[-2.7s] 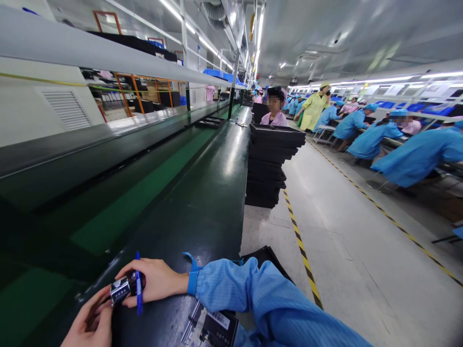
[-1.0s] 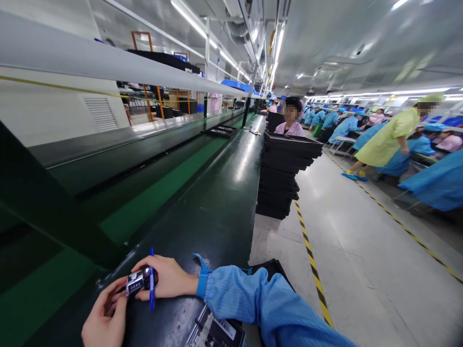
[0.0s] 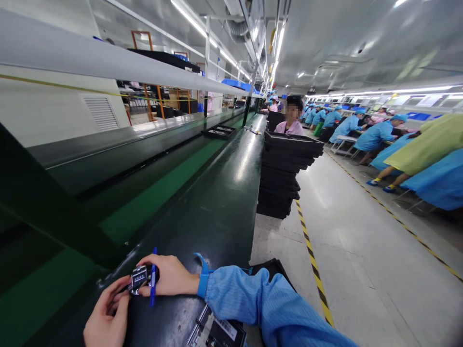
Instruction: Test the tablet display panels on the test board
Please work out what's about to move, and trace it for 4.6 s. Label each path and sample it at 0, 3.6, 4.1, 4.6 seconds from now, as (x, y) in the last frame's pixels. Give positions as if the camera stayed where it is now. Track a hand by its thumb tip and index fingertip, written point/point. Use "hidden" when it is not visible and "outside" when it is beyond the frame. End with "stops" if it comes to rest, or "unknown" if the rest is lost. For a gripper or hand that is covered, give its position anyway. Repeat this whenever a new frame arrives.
blue pen: (153, 278) (152, 280) (151, 283) (158, 269)
right hand: (136, 295)/(135, 266) (135, 299)/(131, 272) (134, 303)/(131, 273) (134, 282)/(139, 257)

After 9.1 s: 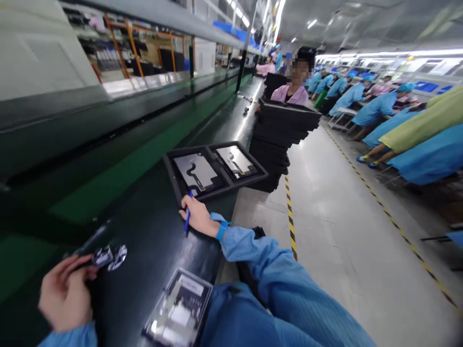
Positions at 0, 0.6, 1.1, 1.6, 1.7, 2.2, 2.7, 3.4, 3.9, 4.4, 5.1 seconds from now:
blue pen: (188, 214) (229, 201) (219, 227) (206, 219) (202, 223) (201, 223) (191, 277) outside outside (88, 326) (133, 319)
black foam tray: (216, 169) (211, 175) (208, 190) (209, 195) (209, 194) (211, 195) (196, 199) stops
tablet display panel: (197, 173) (187, 176) (179, 189) (180, 192) (180, 194) (175, 189) outside outside stops
tablet display panel: (237, 162) (237, 175) (236, 192) (235, 198) (236, 198) (238, 200) (228, 199) stops
test circuit board in clear case: (179, 310) (180, 306) (181, 290) (176, 282) (176, 282) (176, 282) (170, 281) (158, 296) stops
left hand: (88, 262)/(79, 257) (181, 334)/(158, 297) (182, 320)/(154, 279) (165, 208)/(164, 200) (166, 206)/(161, 202) (166, 188)/(166, 184) outside outside outside outside outside
right hand: (182, 209)/(182, 205) (218, 199)/(222, 194) (208, 224)/(211, 225) (197, 218)/(198, 206) (193, 215)/(194, 205) (196, 215)/(197, 206) (175, 297)/(166, 265) outside outside outside/(60, 340) (107, 344)/(107, 331)

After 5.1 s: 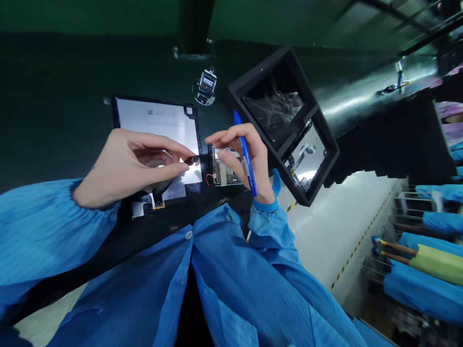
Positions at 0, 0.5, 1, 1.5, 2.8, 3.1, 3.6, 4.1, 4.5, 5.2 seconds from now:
blue pen: (245, 154) (236, 182) (236, 180) (236, 180) (228, 175) (226, 191) (236, 180) (244, 172) (224, 177) (237, 174)
tablet display panel: (156, 149) (156, 149) (156, 149) (156, 149) (156, 149) (156, 149) (159, 161) (194, 173) (147, 146) (131, 159)
test circuit board in clear case: (228, 166) (225, 183) (225, 182) (226, 181) (230, 181) (232, 182) (224, 180) (224, 180) (224, 180) (215, 181)
clear protective film: hidden hidden hidden hidden hidden hidden hidden hidden (147, 143) (131, 158)
left hand: (192, 167)/(192, 155) (205, 178)/(205, 173) (205, 179)/(204, 178) (205, 179)/(203, 179) (208, 178)/(206, 178) (133, 176)/(116, 143) (131, 167)/(129, 142) (179, 176)/(178, 152) (102, 134)/(121, 130) unknown
right hand: (218, 151)/(223, 143) (222, 180)/(224, 169) (222, 179)/(225, 168) (225, 177)/(225, 168) (217, 173)/(223, 162) (214, 185)/(212, 169) (223, 165)/(212, 142) (221, 160)/(225, 122) (192, 156)/(194, 124) (227, 166)/(223, 174)

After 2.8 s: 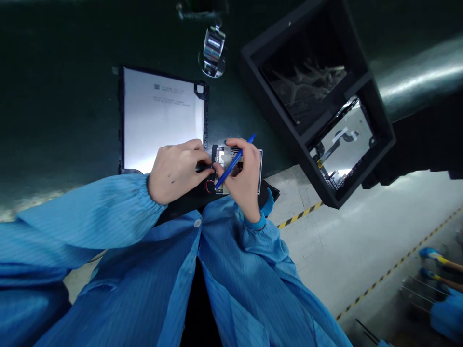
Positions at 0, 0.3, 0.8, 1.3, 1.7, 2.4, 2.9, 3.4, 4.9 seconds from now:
blue pen: (234, 162) (230, 180) (238, 166) (246, 154) (222, 161) (247, 162) (225, 188) (237, 198) (303, 196)
tablet display panel: (163, 125) (163, 125) (150, 139) (194, 157) (141, 123) (133, 140) (129, 148) (157, 144) (169, 150)
test circuit board in clear case: (236, 170) (237, 171) (224, 165) (224, 165) (224, 165) (221, 169) (227, 169) (237, 145) (237, 145)
clear protective film: hidden hidden hidden hidden (134, 116) (130, 138) (129, 148) (154, 143) (114, 156)
left hand: (212, 165)/(211, 165) (123, 155)/(112, 119) (99, 137)/(109, 112) (176, 159)/(176, 132) (83, 103)/(120, 106) unknown
right hand: (221, 158)/(228, 146) (216, 172)/(215, 153) (221, 145)/(211, 117) (210, 132)/(225, 85) (179, 130)/(184, 89) (235, 152)/(230, 161) (203, 194)/(206, 172) (199, 193)/(203, 176) (226, 192)/(235, 196)

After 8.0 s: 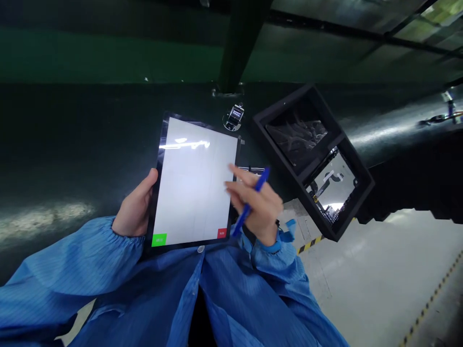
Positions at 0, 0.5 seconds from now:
blue pen: (250, 202) (265, 183)
tablet display panel: (194, 183) (168, 168)
test circuit board in clear case: (250, 178) (242, 188)
clear protective film: (194, 183) (168, 168)
left hand: (157, 170)/(176, 170) (131, 162)/(146, 153)
right hand: (230, 193)/(222, 188) (255, 175)/(250, 174)

